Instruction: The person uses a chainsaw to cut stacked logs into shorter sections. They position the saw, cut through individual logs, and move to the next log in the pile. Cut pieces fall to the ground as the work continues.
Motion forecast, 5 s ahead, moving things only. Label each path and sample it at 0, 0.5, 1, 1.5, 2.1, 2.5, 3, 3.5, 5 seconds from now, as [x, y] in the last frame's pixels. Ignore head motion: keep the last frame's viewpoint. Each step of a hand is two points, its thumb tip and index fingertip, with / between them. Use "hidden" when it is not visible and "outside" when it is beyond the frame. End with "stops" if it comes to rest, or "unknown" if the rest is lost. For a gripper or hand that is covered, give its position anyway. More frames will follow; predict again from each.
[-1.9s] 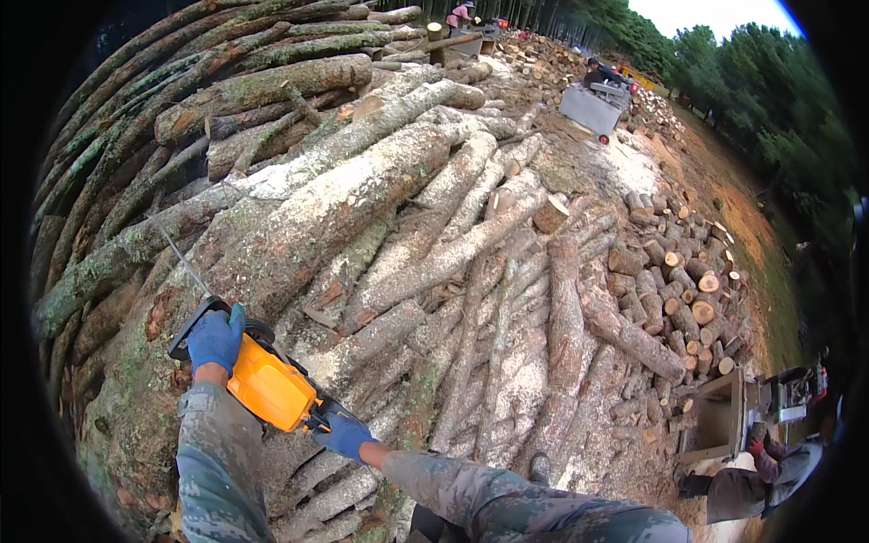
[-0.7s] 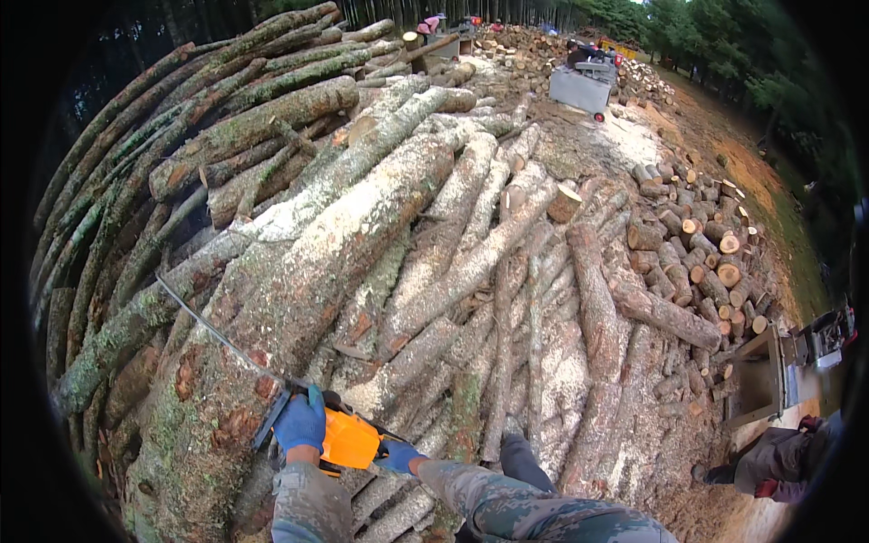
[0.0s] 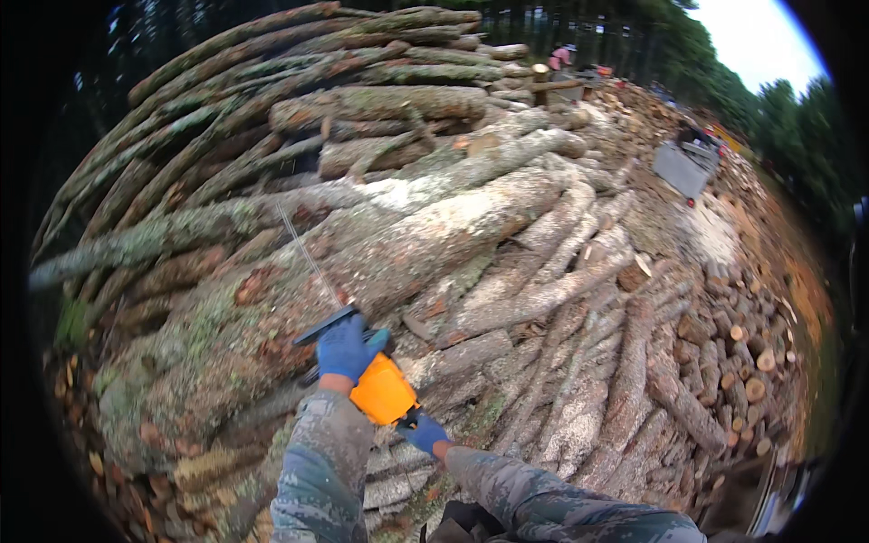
orange chainsaw: [372, 375] [380, 372] [368, 379] [358, 356] [368, 372] [372, 381] [374, 388] [376, 395] [372, 381]
left hand: [383, 335]/[360, 330] [434, 426]/[435, 421] [428, 425]/[431, 426] [428, 405]/[432, 414] [434, 412]/[435, 415] [435, 413]/[431, 415] [431, 414]/[427, 414] [429, 417]/[417, 412] [434, 414]/[432, 417]
right hand: [394, 425]/[399, 413] [421, 440]/[423, 432] [381, 427]/[368, 404] [301, 318]/[326, 317] [314, 334]/[335, 333] [322, 345]/[341, 345] [327, 352]/[341, 349] [334, 361]/[343, 359] [322, 343]/[338, 341]

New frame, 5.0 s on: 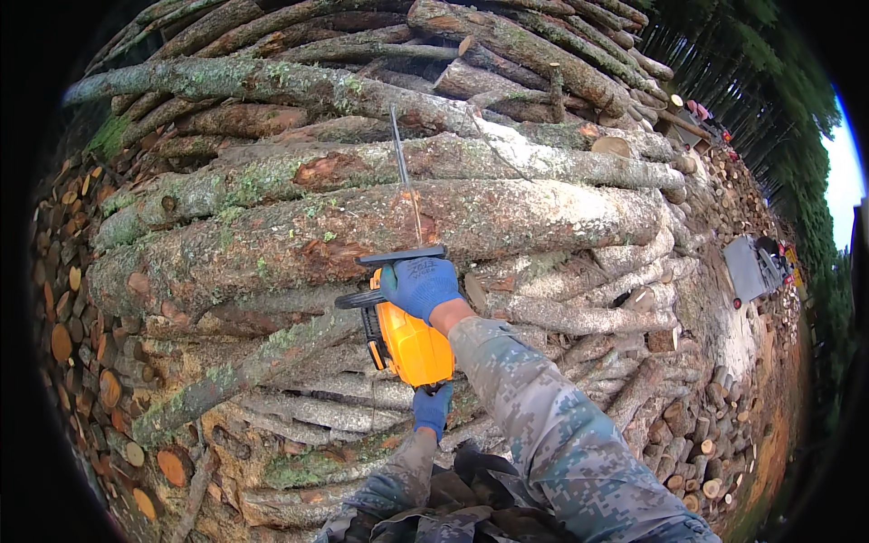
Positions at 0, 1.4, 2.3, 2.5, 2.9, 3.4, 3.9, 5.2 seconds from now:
left hand: [448, 383]/[444, 384] [447, 383]/[441, 382] [445, 381]/[436, 370] [445, 377]/[437, 366] [444, 381]/[437, 372] [451, 387]/[446, 385] [454, 388]/[448, 385] [446, 381]/[439, 374]
right hand: [388, 273]/[403, 276] [387, 279]/[399, 281] [393, 296]/[401, 294] [397, 301]/[401, 294] [392, 290]/[400, 291] [388, 267]/[405, 275] [387, 266]/[405, 274] [395, 284]/[403, 286]

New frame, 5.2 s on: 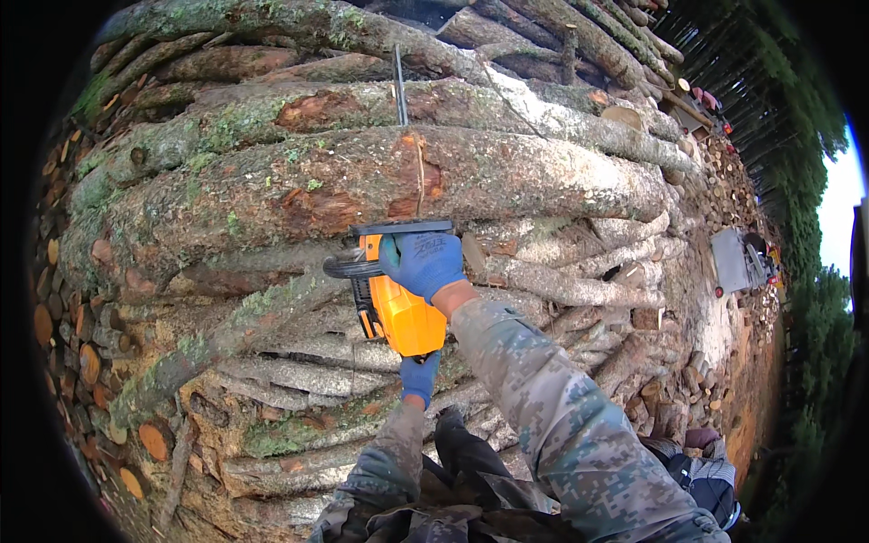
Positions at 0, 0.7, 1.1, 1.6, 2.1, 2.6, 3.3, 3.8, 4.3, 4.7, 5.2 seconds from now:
orange chainsaw: [406, 301] [408, 292] [408, 299] [406, 299] [420, 339] [392, 349] [417, 308] [406, 361] [424, 352] stops
left hand: [435, 349]/[428, 341] [439, 351]/[434, 351] [436, 348]/[431, 343] [435, 353]/[430, 350] [454, 402]/[448, 404] [458, 434]/[458, 431] [427, 424]/[424, 421] [440, 406]/[435, 402] [465, 424]/[458, 426] [471, 437]/[463, 438] [455, 414]/[448, 414]
right hand: [389, 243]/[397, 245] [385, 230]/[402, 233] [389, 244]/[399, 246] [388, 243]/[401, 247] [396, 281]/[412, 281] [372, 262]/[392, 257] [346, 280]/[351, 269] [391, 320]/[409, 319] [398, 287]/[421, 287] [388, 273]/[417, 271] [398, 307]/[416, 304]

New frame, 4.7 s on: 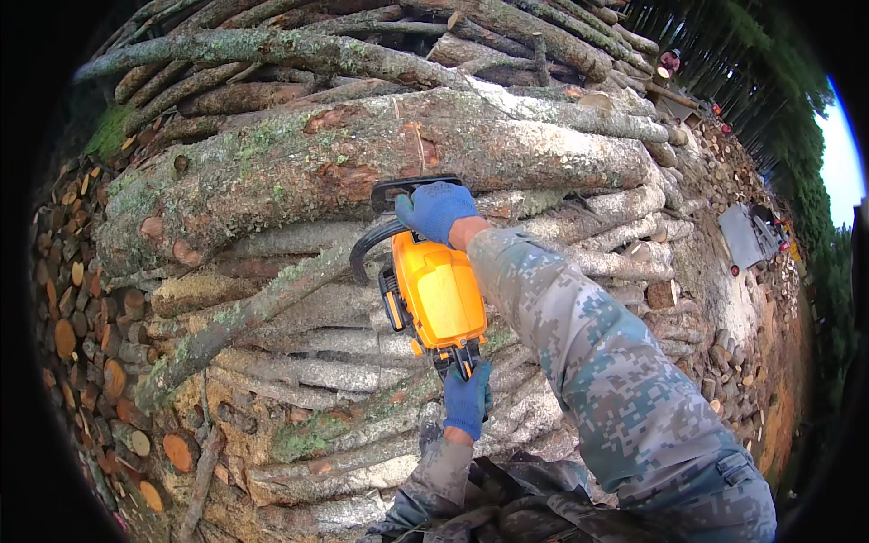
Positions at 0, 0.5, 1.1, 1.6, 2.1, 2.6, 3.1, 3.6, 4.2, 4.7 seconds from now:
orange chainsaw: [434, 276] [435, 300] [435, 294] [432, 275] [430, 310] [430, 274] [429, 277] [424, 302] [430, 260] [426, 285]
left hand: [486, 363]/[480, 367] [474, 368]/[468, 368] [478, 370]/[474, 371] [484, 363]/[481, 365] [470, 372]/[462, 369] [481, 365]/[479, 367] [478, 363]/[478, 366] [470, 372]/[466, 373] [481, 358]/[483, 361] [472, 365]/[470, 367]
right hand: [401, 202]/[423, 209] [411, 243]/[426, 247] [407, 224]/[425, 233] [396, 197]/[417, 206] [408, 249]/[424, 257] [396, 197]/[415, 203] [398, 203]/[417, 209] [406, 244]/[423, 249] [397, 189]/[413, 193] [397, 217]/[414, 223]

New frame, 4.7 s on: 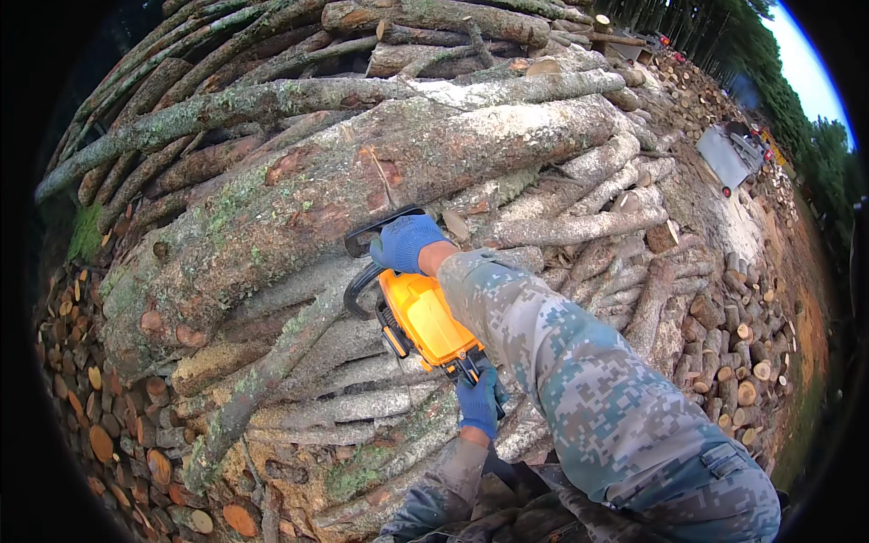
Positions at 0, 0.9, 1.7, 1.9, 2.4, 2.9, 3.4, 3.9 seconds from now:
orange chainsaw: [421, 305] [426, 313] [420, 310] [422, 315] [426, 331] [414, 278] [425, 316] [429, 325]
right hand: [374, 248]/[393, 247] [384, 257]/[402, 260] [380, 255]/[396, 254] [384, 261]/[400, 261] [399, 286]/[415, 286] [361, 218]/[378, 216] [392, 264]/[406, 265] [398, 275]/[415, 280]

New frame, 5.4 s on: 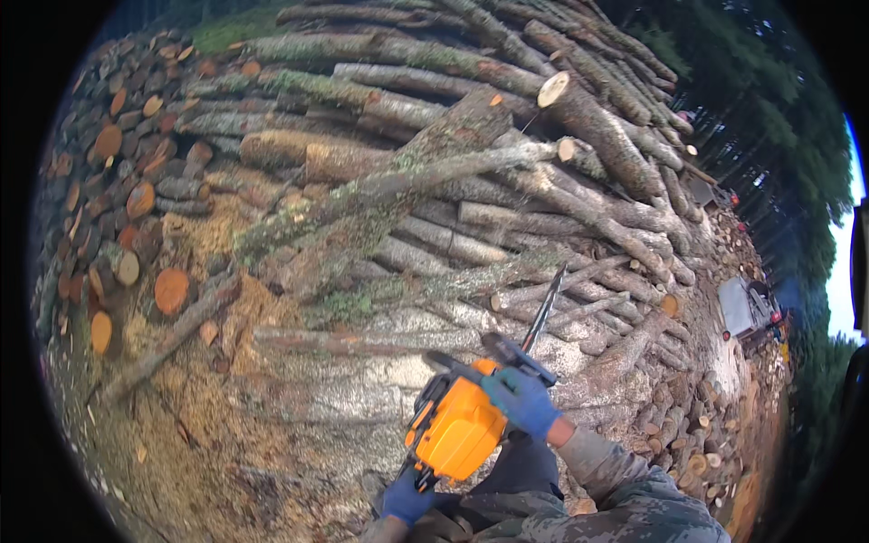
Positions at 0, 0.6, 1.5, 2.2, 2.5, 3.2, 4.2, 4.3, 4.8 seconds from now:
orange chainsaw: [464, 415] [366, 496] [519, 436] [522, 413] [531, 397] [569, 309] [600, 261] [601, 261] [585, 225]
left hand: [434, 486]/[420, 472] [343, 538]/[329, 525] [518, 427]/[519, 401] [550, 398]/[540, 390] [576, 380]/[561, 373] [600, 280]/[586, 274] [628, 235]/[609, 233] [627, 234]/[607, 232] [607, 201]/[587, 201]
right hand: [484, 385]/[490, 387] [366, 495]/[379, 485] [511, 420]/[510, 413] [497, 479]/[498, 457] [497, 457]/[496, 446] [536, 371]/[537, 375] [580, 319]/[577, 327] [581, 315]/[578, 325] [573, 269]/[571, 282]

